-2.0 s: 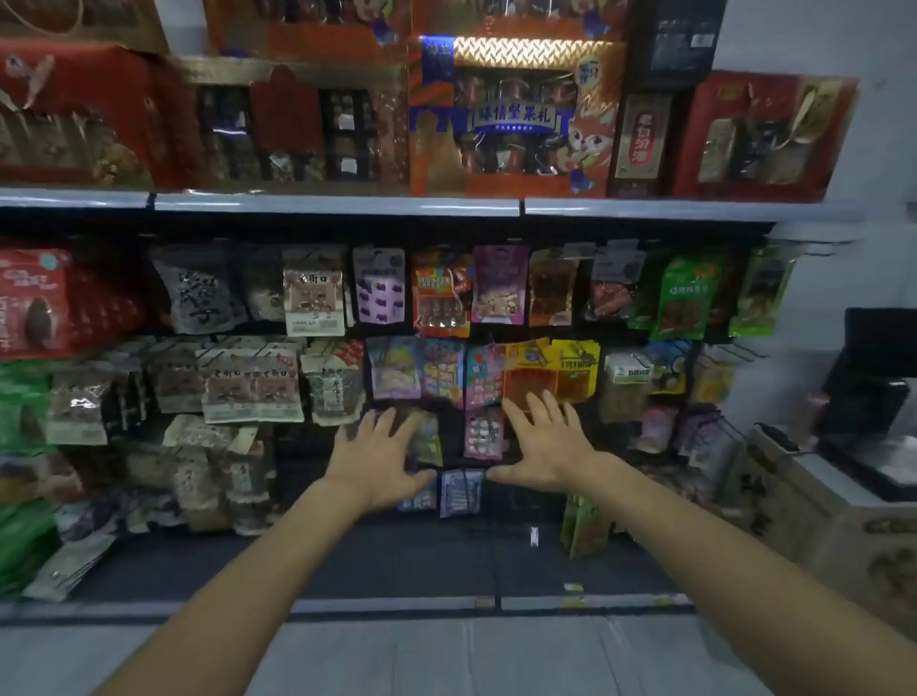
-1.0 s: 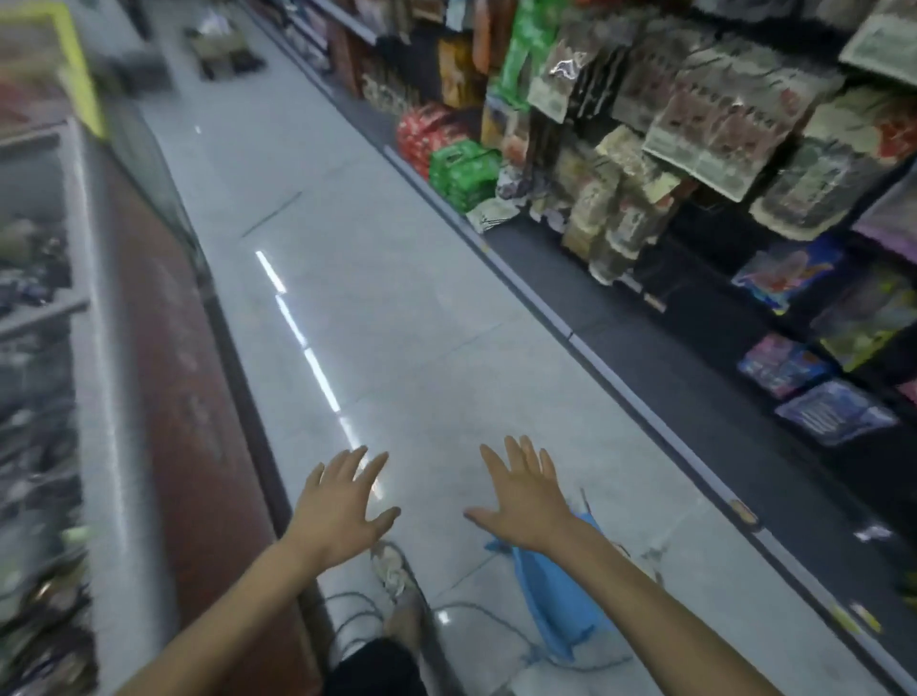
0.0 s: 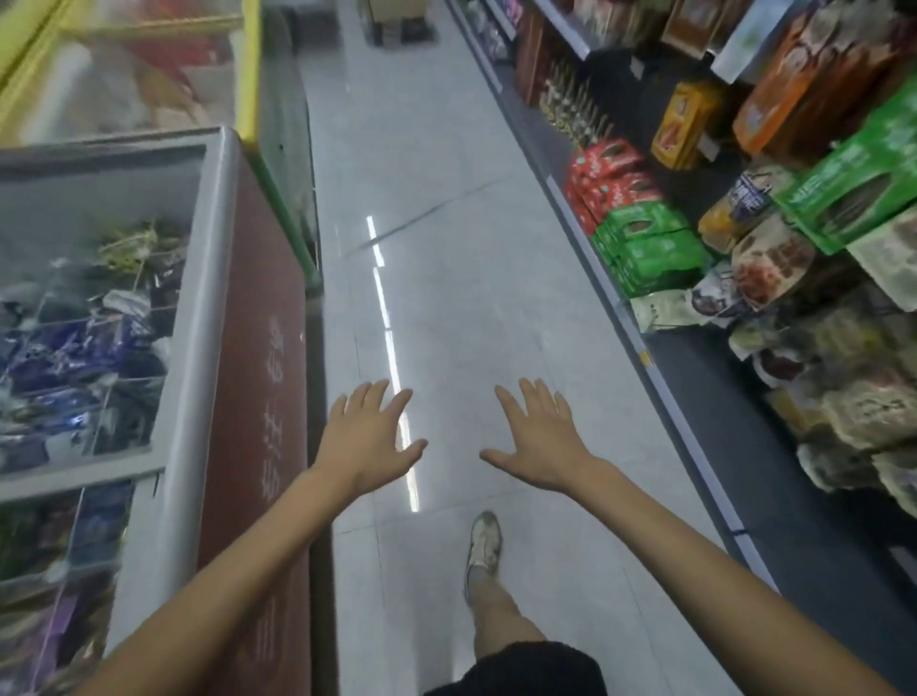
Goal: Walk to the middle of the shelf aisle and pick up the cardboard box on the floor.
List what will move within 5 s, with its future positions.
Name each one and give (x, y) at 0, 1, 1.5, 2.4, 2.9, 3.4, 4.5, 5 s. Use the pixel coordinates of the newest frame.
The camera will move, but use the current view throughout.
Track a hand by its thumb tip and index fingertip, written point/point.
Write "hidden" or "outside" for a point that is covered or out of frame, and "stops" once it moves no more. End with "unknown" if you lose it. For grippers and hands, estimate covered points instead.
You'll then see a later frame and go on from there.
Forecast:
left hand: (426, 437)/(407, 387) (331, 110)/(320, 117) (355, 27)/(345, 32) outside outside outside outside outside
right hand: (481, 444)/(502, 379) (401, 103)/(411, 111) (392, 45)/(406, 20) outside outside outside outside outside

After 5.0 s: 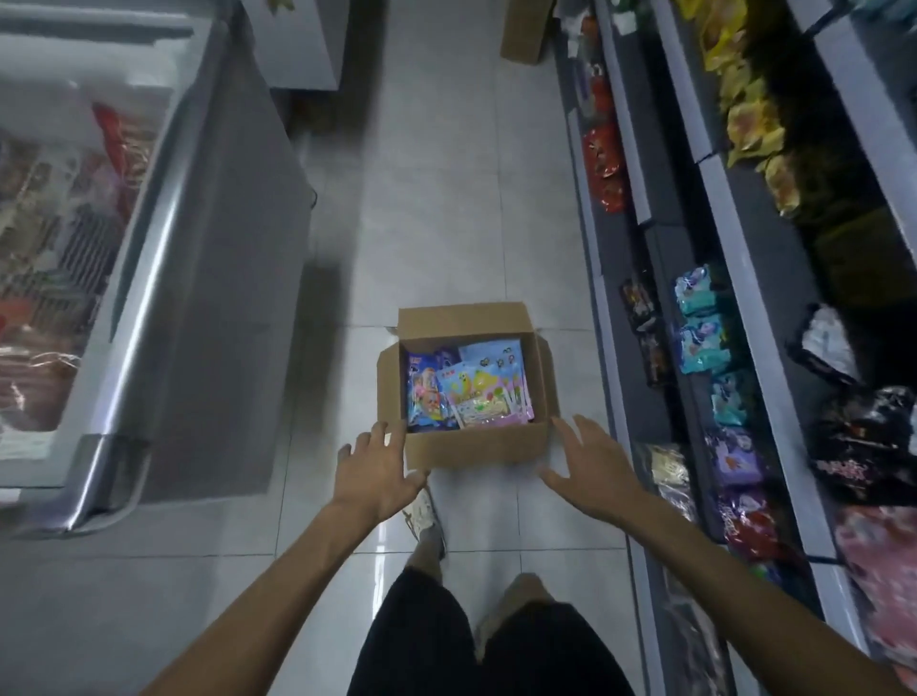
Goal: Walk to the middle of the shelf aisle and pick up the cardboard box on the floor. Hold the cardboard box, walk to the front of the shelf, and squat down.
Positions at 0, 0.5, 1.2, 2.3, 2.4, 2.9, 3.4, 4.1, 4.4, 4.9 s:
open cardboard box: (467, 387) (467, 387) (470, 378) (481, 387) (481, 391) (535, 443) outside outside hidden hidden
blue and pink marshmallow snack bag: hidden hidden (495, 369) (515, 377) (517, 380) (582, 455) outside hidden hidden hidden
left hand: (430, 464)/(403, 419) (447, 402)/(422, 375) (420, 398)/(401, 370) (410, 382)/(403, 373) (411, 386)/(403, 375) (466, 376)/(466, 357) (642, 572)/(675, 550) unknown
right hand: (539, 467)/(558, 419) (546, 407)/(559, 378) (534, 384)/(545, 378) (569, 386)/(571, 396) (570, 391)/(571, 400) (636, 517)/(637, 530) outside unknown

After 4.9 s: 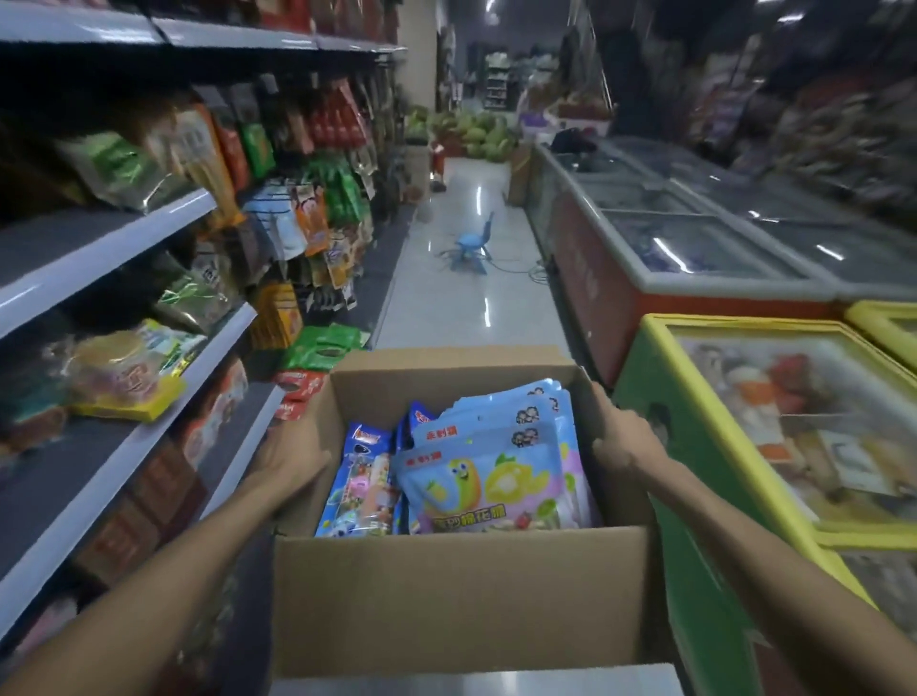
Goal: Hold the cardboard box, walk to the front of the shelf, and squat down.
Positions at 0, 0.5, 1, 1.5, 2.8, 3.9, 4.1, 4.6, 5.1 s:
open cardboard box: (466, 509) (488, 335) (476, 262) (484, 217) (493, 185) (463, 172) (457, 171) (438, 170) (428, 163)
blue and pink marshmallow snack bag: hidden hidden hidden hidden hidden (467, 172) (458, 173) (436, 172) (425, 165)
left hand: (326, 453)/(313, 417) (395, 294)/(392, 265) (408, 234)/(404, 207) (430, 192)/(430, 176) (455, 175)/(449, 171) (434, 173)/(429, 171) (431, 173)/(424, 173) (418, 179)/(411, 181) (413, 173)/(407, 172)
right hand: (603, 445)/(597, 376) (584, 304)/(580, 261) (549, 235)/(547, 206) (543, 199)/(542, 177) (527, 175)/(528, 176) (486, 165)/(485, 164) (477, 164)/(476, 162) (450, 159)/(448, 159) (436, 154)/(434, 153)

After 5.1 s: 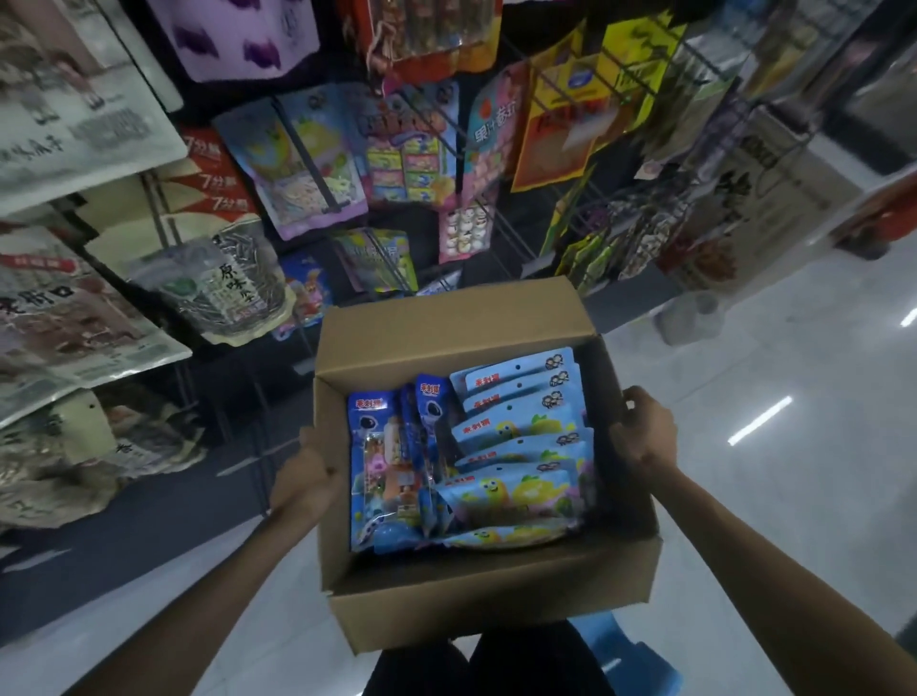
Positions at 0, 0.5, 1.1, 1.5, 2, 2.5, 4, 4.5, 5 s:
open cardboard box: (480, 462) (497, 433) (541, 451) (509, 439) (493, 439) (496, 450) (505, 465) (500, 460) (495, 459)
blue and pink marshmallow snack bag: (516, 422) (530, 415) (557, 426) (534, 430) (515, 437) (512, 443) (507, 434) stops
left hand: (333, 470)/(313, 447) (374, 495)/(358, 477) (458, 503)/(441, 504) (450, 491)/(438, 489) (434, 482)/(425, 483) (434, 485)/(433, 489) (425, 468)/(415, 468) (428, 435)/(420, 410) (433, 435)/(423, 431)
right hand: (612, 424)/(620, 404) (613, 396)/(615, 373) (597, 406)/(595, 395) (572, 411)/(568, 404) (548, 420)/(548, 414) (533, 426)/(543, 418) (545, 416)/(543, 407) (514, 387)/(510, 368) (494, 399)/(494, 392)

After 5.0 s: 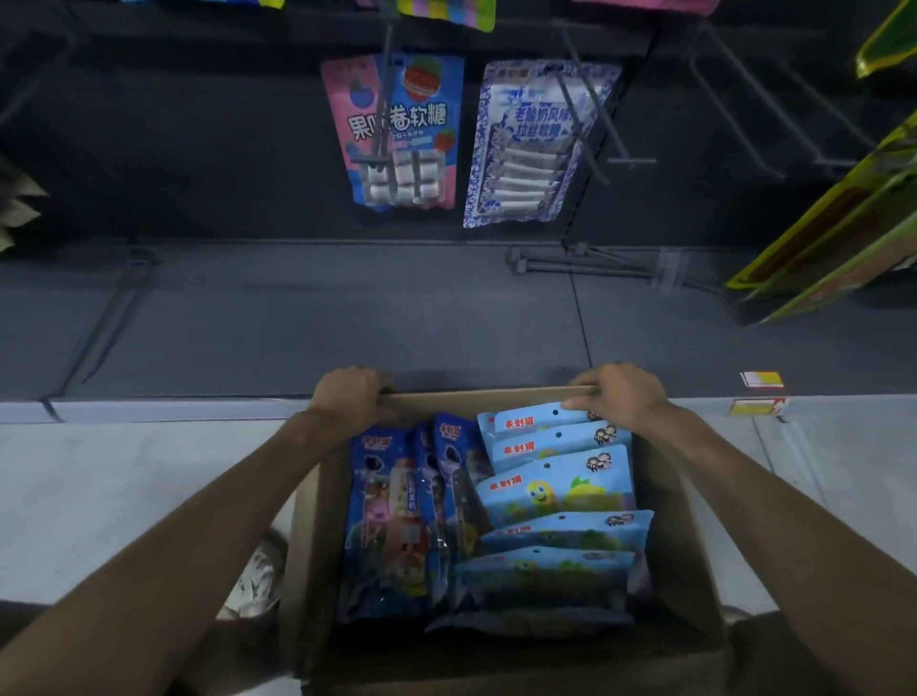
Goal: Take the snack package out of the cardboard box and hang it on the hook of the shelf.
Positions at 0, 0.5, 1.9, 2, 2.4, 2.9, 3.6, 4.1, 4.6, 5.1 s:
open cardboard box: (502, 538) (498, 561) (535, 552) (535, 552) (535, 552) (535, 552) (535, 552) hidden hidden hidden
blue and pink marshmallow snack bag: (556, 487) (556, 487) (569, 463) (576, 442) (566, 397) (542, 300) outside hidden hidden hidden
left hand: (398, 411)/(384, 395) (381, 411)/(381, 375) (519, 459)/(501, 461) (519, 429)/(508, 425) (520, 434)/(515, 424) (501, 355)/(495, 352) (271, 56)/(252, 2) unknown
right hand: (562, 400)/(568, 389) (574, 398)/(574, 369) (588, 420)/(598, 426) (613, 388)/(615, 393) (661, 331)/(639, 320) (617, 328)/(617, 292) outside unknown

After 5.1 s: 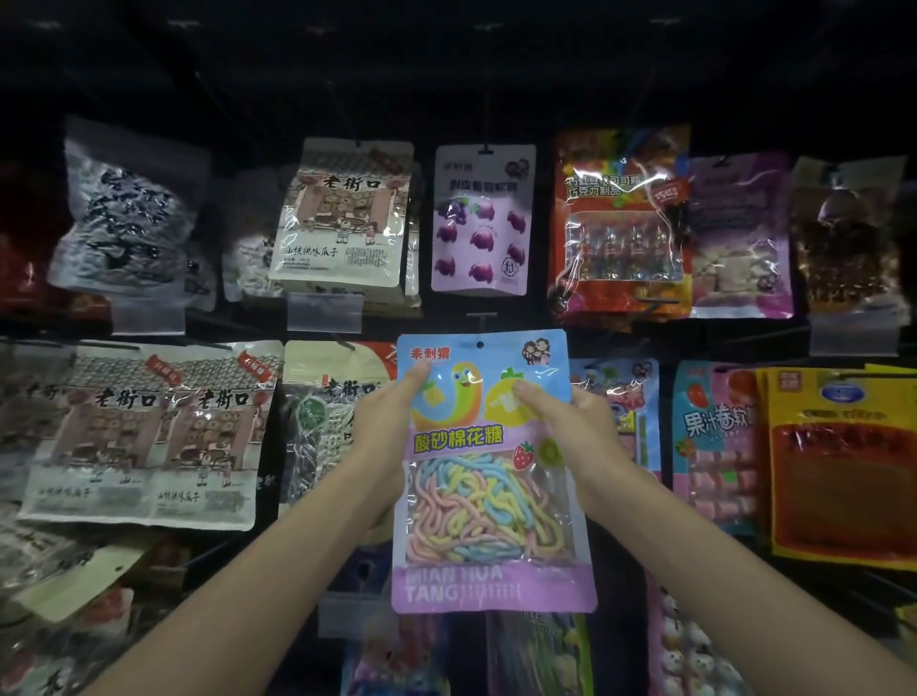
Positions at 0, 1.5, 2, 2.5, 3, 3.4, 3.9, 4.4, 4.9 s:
blue and pink marshmallow snack bag: (490, 471) (485, 483) (484, 479) (481, 461) (477, 446) (482, 440) (481, 431) stops
left hand: (437, 354)/(443, 376) (441, 372)/(442, 391) (447, 514)/(417, 479) (459, 476)/(418, 436) (451, 450)/(416, 427) (462, 448)/(445, 435) (453, 435)/(438, 417) (454, 432)/(425, 404) (473, 455)/(433, 406)
right hand: (517, 381)/(515, 392) (517, 390)/(521, 405) (517, 393)/(557, 390) (490, 474)/(546, 425) (500, 462)/(536, 434) (496, 467)/(533, 444) (494, 457)/(537, 420) (492, 465)/(527, 431) (507, 456)/(531, 403)

